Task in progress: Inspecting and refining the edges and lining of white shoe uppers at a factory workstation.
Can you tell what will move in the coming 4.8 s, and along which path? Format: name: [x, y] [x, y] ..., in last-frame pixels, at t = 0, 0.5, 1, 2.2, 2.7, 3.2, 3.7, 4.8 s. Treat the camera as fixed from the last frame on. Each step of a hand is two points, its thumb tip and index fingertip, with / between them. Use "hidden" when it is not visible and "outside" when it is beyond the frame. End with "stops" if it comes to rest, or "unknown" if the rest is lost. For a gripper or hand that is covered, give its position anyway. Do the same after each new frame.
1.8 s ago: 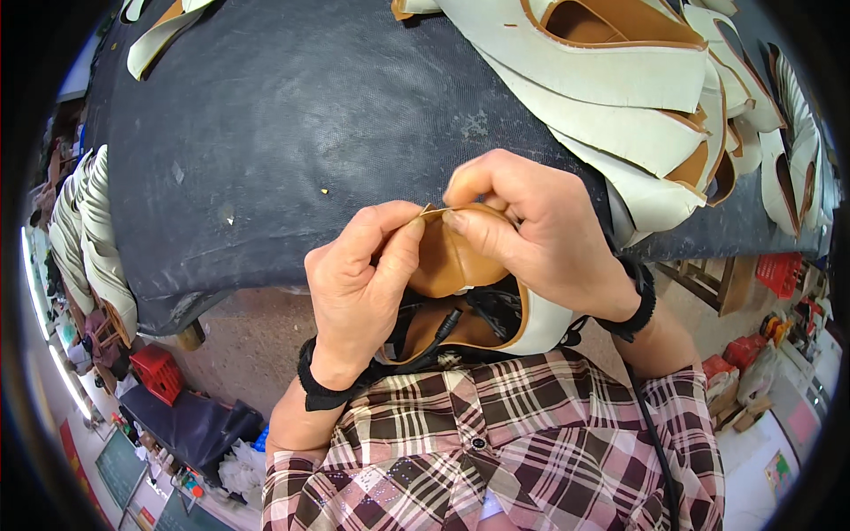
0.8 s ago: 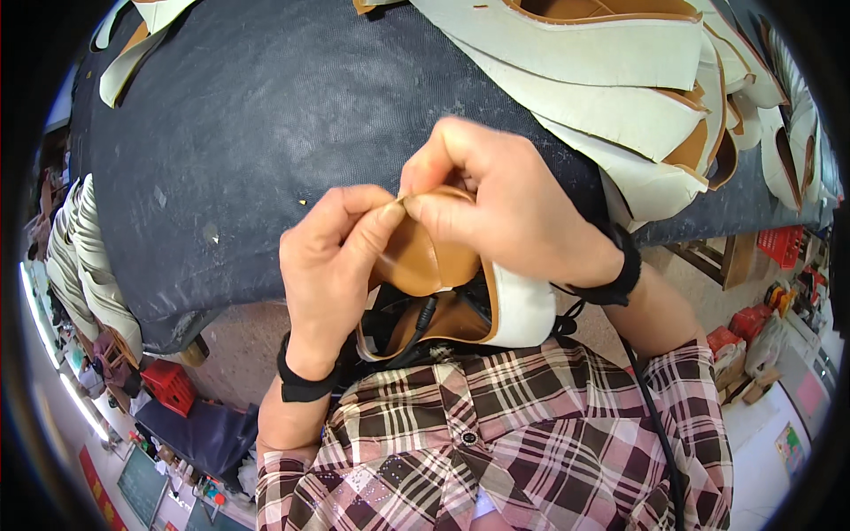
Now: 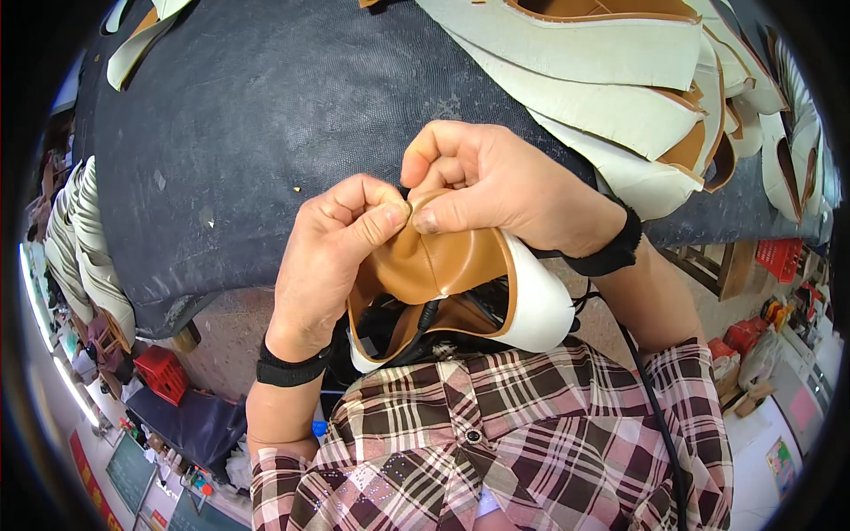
white shoe upper with tan lining: [454, 281] [377, 259] [163, 6] stops
white shoe upper with tan lining: [578, 29] [578, 29] [578, 29] [382, 194] [375, 191] [350, 223] [419, 251] [405, 252]
left hand: [399, 206]/[404, 215] [275, 192]/[274, 193] outside [362, 283]/[343, 237] [354, 115]/[337, 83] [320, 102]/[322, 73] [355, 168]/[360, 154] [388, 176]/[402, 157]
right hand: [424, 223]/[419, 192] [379, 224]/[395, 138] [456, 182]/[457, 171] [546, 182]/[524, 165] [392, 140]/[410, 77] [364, 121]/[362, 43] [394, 145]/[387, 136] [416, 164]/[417, 155]

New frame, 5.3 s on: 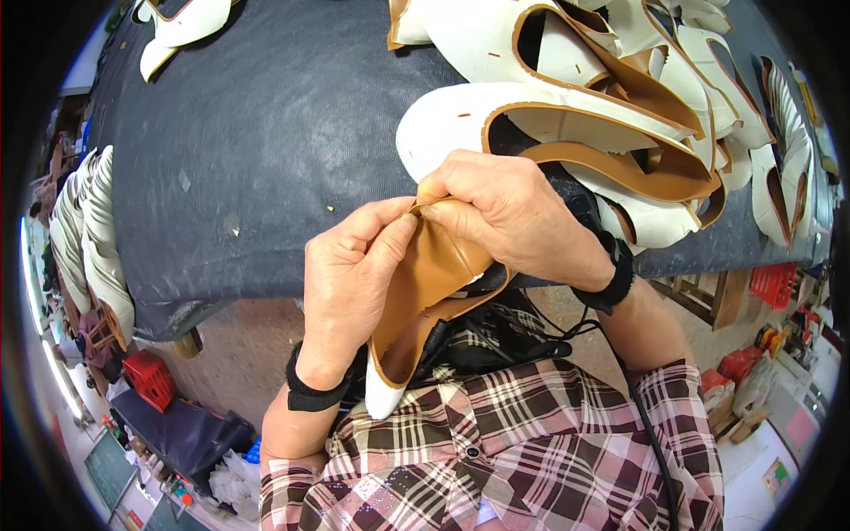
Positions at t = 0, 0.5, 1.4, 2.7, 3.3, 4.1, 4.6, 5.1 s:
white shoe upper with tan lining: [425, 292] [419, 293] [417, 288] [412, 331] [217, 2] stops
white shoe upper with tan lining: [545, 139] [545, 139] [545, 139] [545, 139] [545, 139] [509, 223] [492, 265] [472, 268]
left hand: [406, 218]/[415, 202] [398, 215]/[403, 200] [407, 196]/[406, 192] [406, 270]/[409, 269] [484, 104]/[518, 55] [454, 249]/[522, 145] [489, 229]/[496, 219] [468, 212]/[476, 205]
right hand: [437, 210]/[439, 203] [432, 197]/[442, 189] [437, 182]/[445, 168] [435, 265]/[425, 239] [560, 257]/[564, 250] [608, 191]/[648, 158] [523, 235]/[512, 213] [508, 233]/[498, 220]

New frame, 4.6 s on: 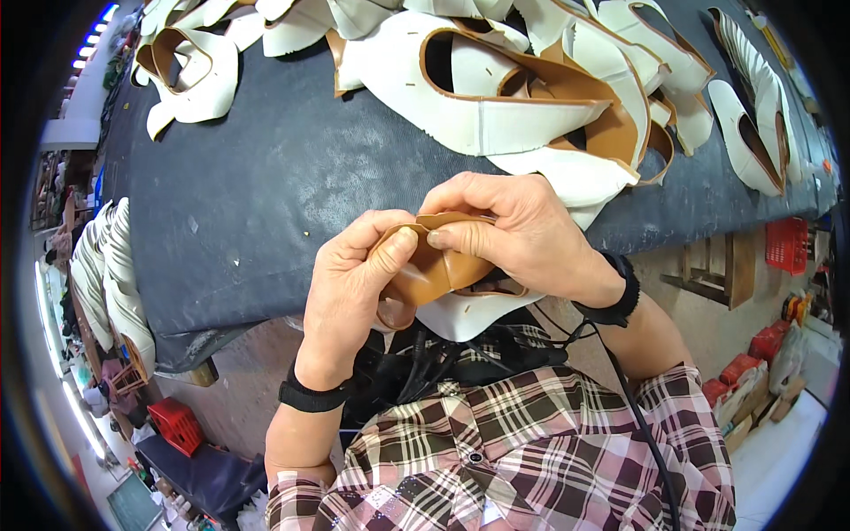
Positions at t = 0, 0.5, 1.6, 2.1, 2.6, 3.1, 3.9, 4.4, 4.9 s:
white shoe upper with tan lining: [445, 276] [429, 282] [415, 286] [407, 279] [417, 276] [413, 282] [436, 306] [386, 323] [295, 211]
left hand: [406, 235]/[419, 226] [399, 226]/[410, 219] [384, 230]/[391, 222] [368, 226]/[368, 218] [375, 225]/[375, 214] [387, 218]/[388, 210] [397, 231]/[401, 241] [335, 250]/[333, 257] unknown
right hand: [440, 235]/[429, 217] [434, 237]/[422, 227] [403, 224]/[409, 213] [390, 214]/[403, 200] [402, 206]/[411, 204] [406, 206]/[416, 195] [413, 234]/[413, 219] [358, 246]/[357, 222] [427, 212]/[433, 201]

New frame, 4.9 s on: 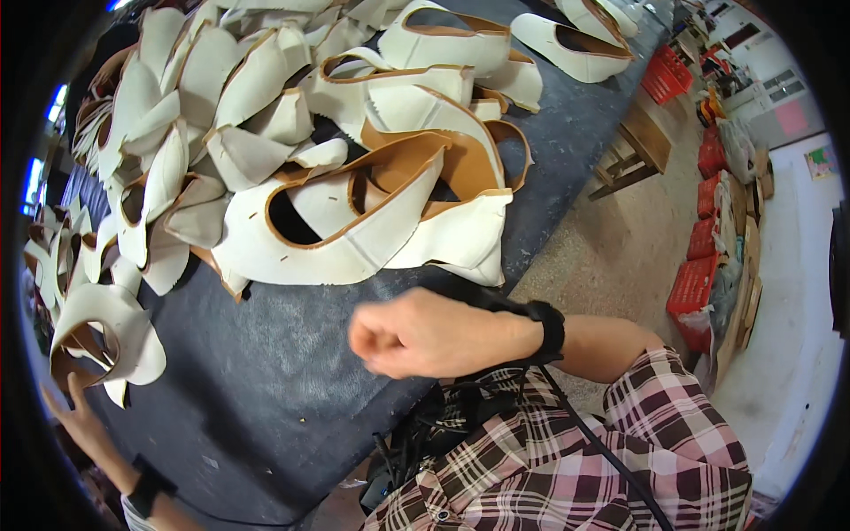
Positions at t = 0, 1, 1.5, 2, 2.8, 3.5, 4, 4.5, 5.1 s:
white shoe upper with tan lining: [285, 410] [112, 321] stops
white shoe upper with tan lining: [332, 216] [384, 334] [420, 384] [418, 392] [410, 414] [416, 412] [414, 418] [412, 417] [429, 424]
right hand: [371, 361]/[368, 347] [384, 290]/[370, 265] [382, 321]/[386, 305] [374, 332]/[370, 329] [371, 354]/[364, 349] [370, 346]/[370, 344] [369, 353]/[373, 351] [374, 352]/[376, 349] [380, 372]/[375, 361]

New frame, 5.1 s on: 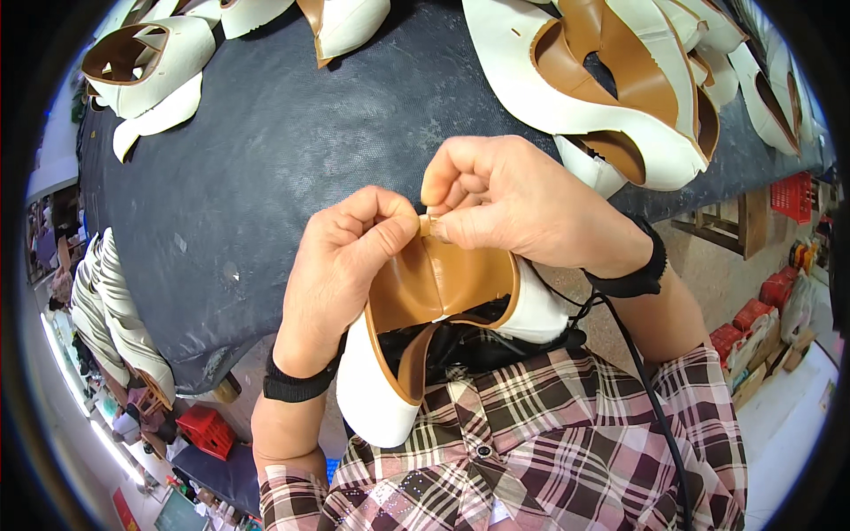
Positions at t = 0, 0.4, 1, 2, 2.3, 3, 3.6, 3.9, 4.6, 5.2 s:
white shoe upper with tan lining: [438, 319] [421, 326] [420, 326] [478, 339] [473, 338] [484, 316] [515, 303] [514, 299] [459, 225] [459, 225]
left hand: [412, 218]/[416, 231] [392, 227]/[393, 234] [387, 230]/[397, 247] [454, 270]/[460, 275] [433, 268]/[444, 275] [365, 235]/[366, 228] [413, 195]/[429, 201] [411, 199]/[424, 205] [312, 152]/[302, 130] [324, 263]/[334, 255]
right hand: [447, 227]/[442, 213] [411, 232]/[421, 217] [403, 235]/[403, 217] [488, 267]/[464, 252] [468, 265]/[440, 247] [424, 249]/[396, 194] [469, 187]/[444, 174] [466, 197]/[446, 180] [737, 415]/[733, 410] unknown

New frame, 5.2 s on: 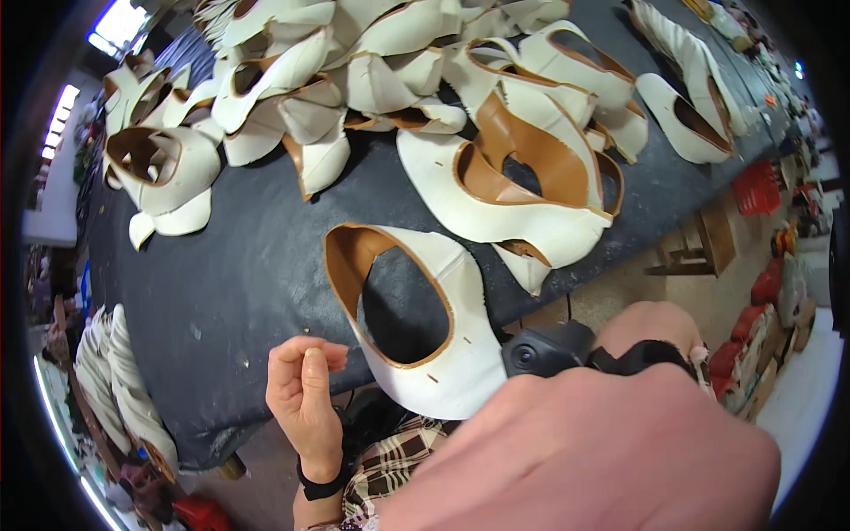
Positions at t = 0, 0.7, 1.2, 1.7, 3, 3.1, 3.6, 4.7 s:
white shoe upper with tan lining: [414, 316] [414, 316] [414, 316] [414, 316] [506, 236] [509, 233] [385, 339] [385, 339]
white shoe upper with tan lining: [507, 183] [507, 183] [507, 183] [507, 183] [467, 96] [466, 96] [389, 155] [285, 309]

